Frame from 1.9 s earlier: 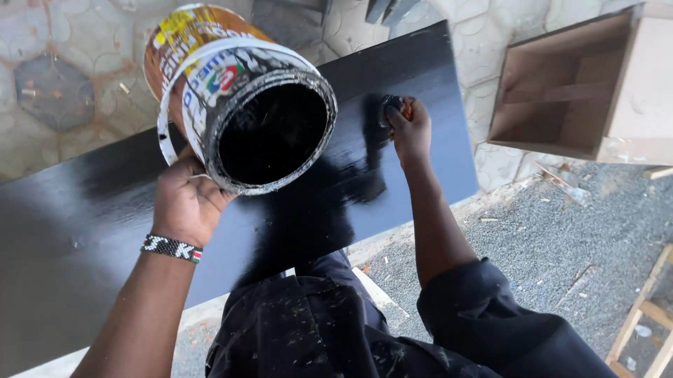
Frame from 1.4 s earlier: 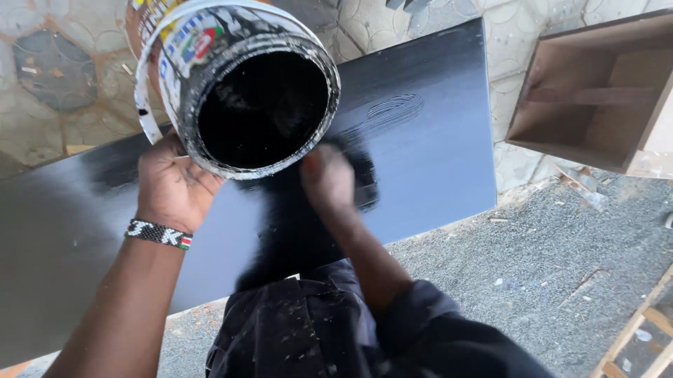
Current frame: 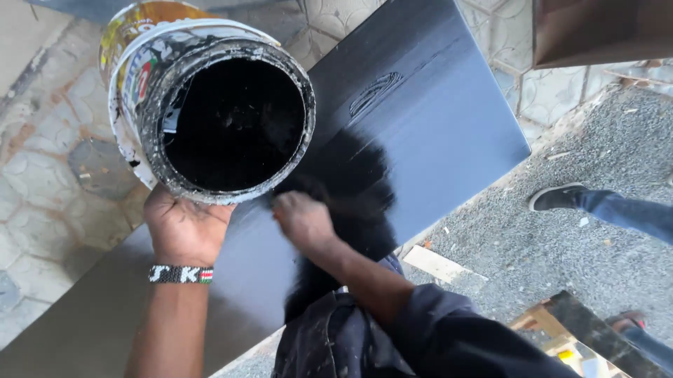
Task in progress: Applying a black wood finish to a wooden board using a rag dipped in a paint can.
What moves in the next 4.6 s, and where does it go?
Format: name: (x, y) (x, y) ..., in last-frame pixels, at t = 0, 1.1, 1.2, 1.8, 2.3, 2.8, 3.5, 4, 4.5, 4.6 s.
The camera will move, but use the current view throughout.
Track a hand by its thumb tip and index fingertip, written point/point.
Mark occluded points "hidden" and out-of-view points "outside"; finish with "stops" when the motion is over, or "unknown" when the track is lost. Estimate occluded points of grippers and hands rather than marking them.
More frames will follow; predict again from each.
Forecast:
open can of black wood finish: (210, 105) (216, 96) (215, 93) (200, 95) (193, 96) (190, 101) (199, 115) (224, 178) (215, 341) (214, 363)
black-stained orange rag: (280, 208) (411, 93) (298, 181) (309, 168) (461, 27) (470, 6) outside (376, 202) (343, 256) (336, 267)
left hand: (178, 164)/(193, 140) (190, 163)/(201, 134) (181, 151)/(198, 130) (168, 154)/(185, 128) (174, 167)/(179, 136) (175, 174)/(175, 138) (186, 194)/(186, 161) (215, 244)/(216, 221) outside/(210, 358) outside/(208, 376)
right hand: (287, 203)/(290, 201) (404, 102)/(405, 98) (312, 170)/(312, 169) (324, 152)/(326, 151) (463, 34)/(458, 36) (460, 17)/(462, 13) outside (383, 203)/(370, 184) (228, 275)/(215, 262) (228, 274)/(219, 266)

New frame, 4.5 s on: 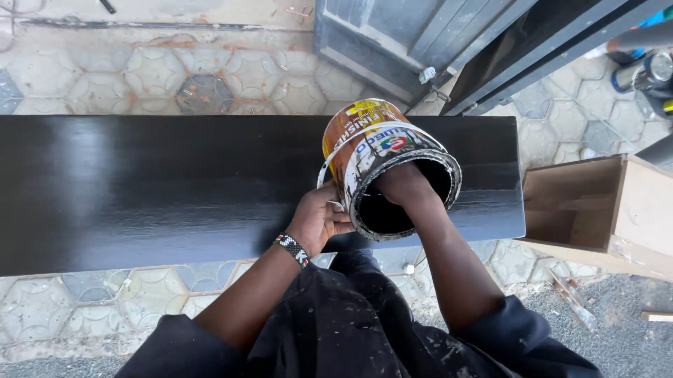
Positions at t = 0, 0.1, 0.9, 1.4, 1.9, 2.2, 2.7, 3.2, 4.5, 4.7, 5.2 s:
open can of black wood finish: (389, 166) (387, 173) (369, 191) (359, 194) (358, 194) (360, 194) (367, 197) (378, 201) (371, 132) (359, 125) (376, 85)
black-stained orange rag: (444, 194) (439, 197) (389, 219) (390, 232) (381, 226) (379, 242) (390, 252) (395, 259) (445, 142) (478, 141) (524, 137)
left hand: (347, 192)/(347, 190) (341, 200)/(341, 198) (335, 213)/(338, 216) (331, 219)/(333, 214) (330, 222)/(329, 212) (333, 222)/(331, 210) (335, 226)/(334, 213) (346, 227)/(344, 215) (348, 163)/(350, 150) (337, 153)/(341, 142) (363, 109)/(363, 95)
right hand: (370, 165)/(366, 155) (366, 167)/(361, 161) (388, 227)/(390, 208) (392, 229)/(388, 221) (387, 237)/(388, 218) (389, 247)/(387, 230) (400, 248)/(404, 251) (401, 248)/(404, 248) (451, 140)/(454, 139) (470, 141)/(471, 141) (521, 134)/(521, 135)

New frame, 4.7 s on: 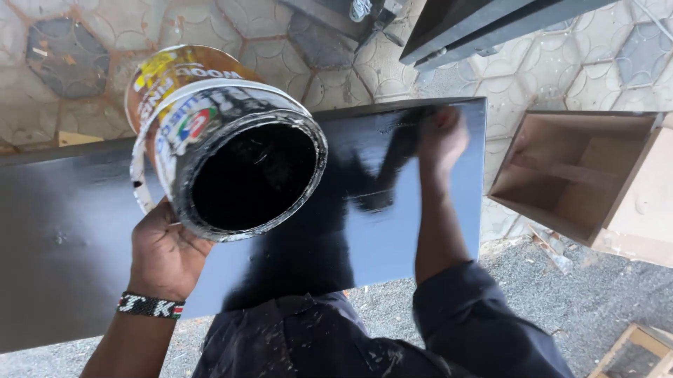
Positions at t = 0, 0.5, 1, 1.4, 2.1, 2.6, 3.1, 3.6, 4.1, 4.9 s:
open can of black wood finish: (226, 145) (208, 103) (152, 110) (140, 123) (202, 122) (112, 136) (192, 159) (207, 149) (85, 177) (273, 167)
black-stained orange rag: (436, 120) (513, 100) (334, 111) (384, 114) (467, 118) (433, 124) (398, 130) (483, 110) (491, 106) (504, 99)
left hand: (185, 207)/(197, 180) (177, 168)/(186, 128) (118, 185)/(127, 142) (89, 188)/(109, 141) (155, 177)/(175, 139) (68, 201)/(88, 163) (137, 206)/(161, 174) (163, 206)/(182, 174) (38, 235)/(65, 198) (222, 208)/(235, 176)
right hand: (425, 118)/(427, 120) (509, 96)/(509, 96) (326, 116)/(328, 117) (290, 124)/(296, 127) (468, 123)/(470, 113) (237, 148)/(245, 148) (399, 127)/(402, 130) (484, 114)/(487, 110) (219, 130)/(224, 121) (493, 104)/(501, 99)

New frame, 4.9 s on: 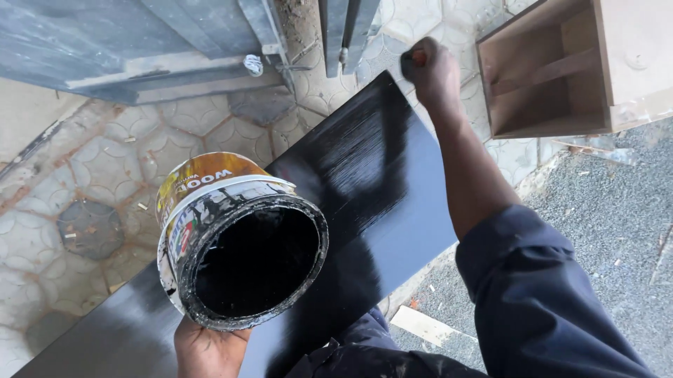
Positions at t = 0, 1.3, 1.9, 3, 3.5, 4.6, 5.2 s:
open can of black wood finish: (242, 242) (263, 277) outside outside outside outside outside
black-stained orange rag: (413, 62) (453, 225) (311, 356) outside outside outside outside
left hand: (210, 301)/(215, 267) (222, 341)/(232, 301) outside outside outside outside outside
right hand: (406, 72)/(411, 63) (453, 224)/(452, 223) (307, 363)/(313, 346) outside outside outside outside

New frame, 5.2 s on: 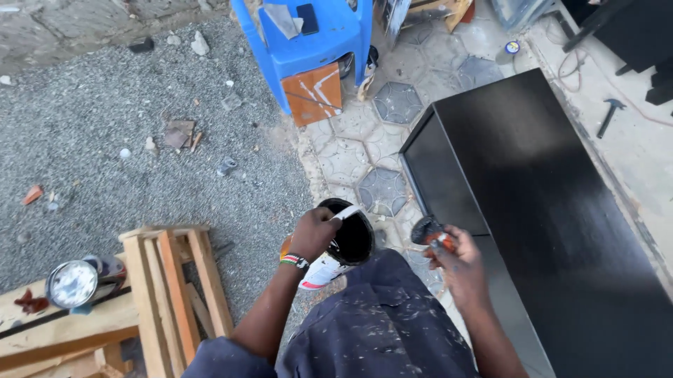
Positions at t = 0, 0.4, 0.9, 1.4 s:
open can of black wood finish: (331, 244) (353, 153) (392, 84) (400, 97)
black-stained orange rag: (432, 233) (417, 139) (423, 62) (408, 100)
left hand: (337, 225)/(335, 231) (358, 159)/(359, 166) (395, 95)/(404, 98) (374, 88)/(379, 95)
right hand: (434, 246)/(444, 228) (427, 147)/(418, 151) (432, 62)/(420, 64) (414, 99)/(411, 104)

